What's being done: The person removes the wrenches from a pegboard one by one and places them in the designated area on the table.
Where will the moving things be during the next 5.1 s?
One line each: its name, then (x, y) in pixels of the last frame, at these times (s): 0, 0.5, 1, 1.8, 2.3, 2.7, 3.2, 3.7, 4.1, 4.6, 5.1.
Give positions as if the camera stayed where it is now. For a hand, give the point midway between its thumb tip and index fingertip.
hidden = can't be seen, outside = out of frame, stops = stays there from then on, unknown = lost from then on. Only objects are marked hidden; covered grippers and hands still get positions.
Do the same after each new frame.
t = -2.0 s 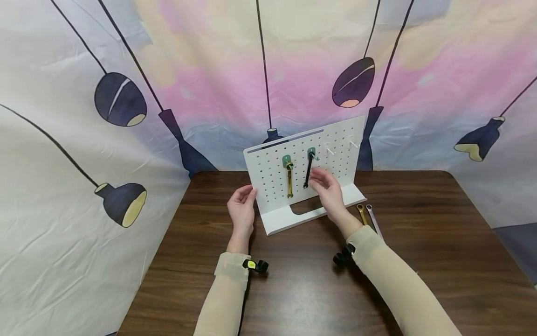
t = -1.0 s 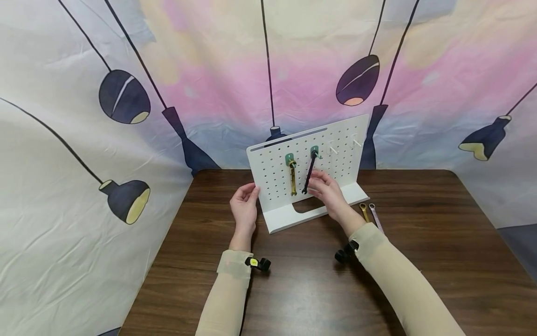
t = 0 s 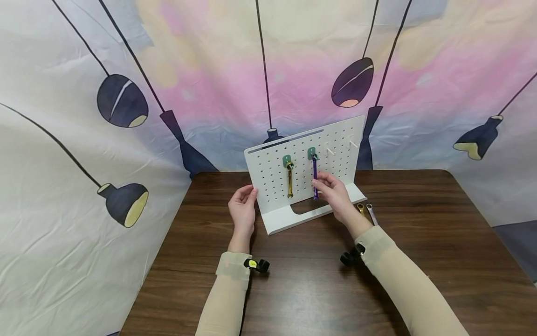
purple wrench: (315, 177) (316, 177) (317, 179) (319, 179) (319, 179) (319, 179) (318, 180) (319, 178) (319, 179) (343, 188) (366, 198)
right hand: (307, 180) (308, 180) (309, 183) (312, 183) (312, 183) (311, 183) (312, 182) (312, 181) (311, 181) (335, 191) (358, 202)

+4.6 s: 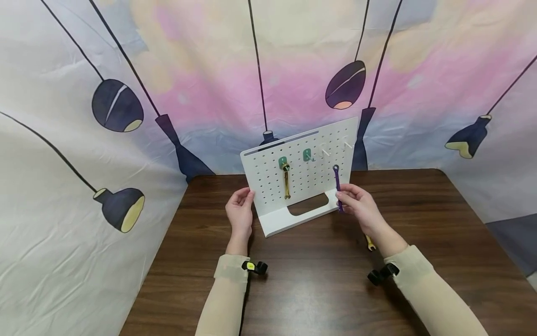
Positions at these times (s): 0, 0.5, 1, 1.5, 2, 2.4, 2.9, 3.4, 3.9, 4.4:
purple wrench: (338, 189) (361, 197) (372, 206) (382, 212) (387, 218) (388, 221) (386, 223) stops
right hand: (331, 192) (354, 202) (365, 208) (374, 214) (381, 220) (382, 222) (380, 225) stops

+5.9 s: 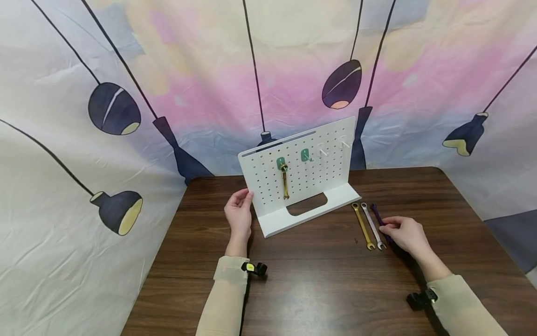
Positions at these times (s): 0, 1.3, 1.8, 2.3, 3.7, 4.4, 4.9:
right hand: (377, 227) (378, 225) (383, 218) (370, 210) (289, 201) (288, 192) (287, 188)

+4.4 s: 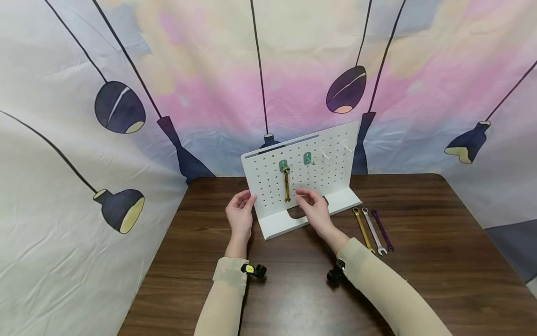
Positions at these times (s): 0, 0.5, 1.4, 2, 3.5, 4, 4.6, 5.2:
shiny gold wrench: (287, 185) (287, 185) (287, 184) (284, 186) (294, 198) stops
right hand: (290, 194) (289, 190) (281, 190) (278, 191) (287, 207) stops

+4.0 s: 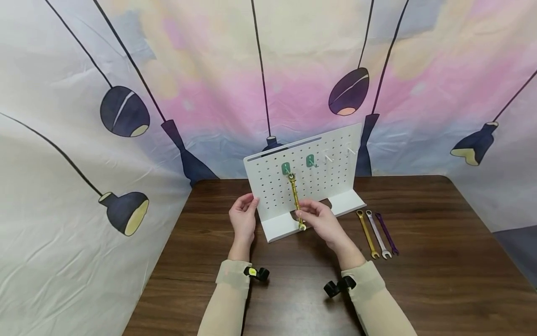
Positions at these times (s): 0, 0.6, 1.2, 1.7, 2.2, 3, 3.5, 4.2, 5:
shiny gold wrench: (297, 202) (297, 202) (298, 201) (299, 198) (313, 203) (379, 217) (397, 227) (399, 231) (397, 232)
right hand: (290, 210) (292, 210) (292, 209) (292, 206) (308, 210) (373, 220) (392, 232) stops

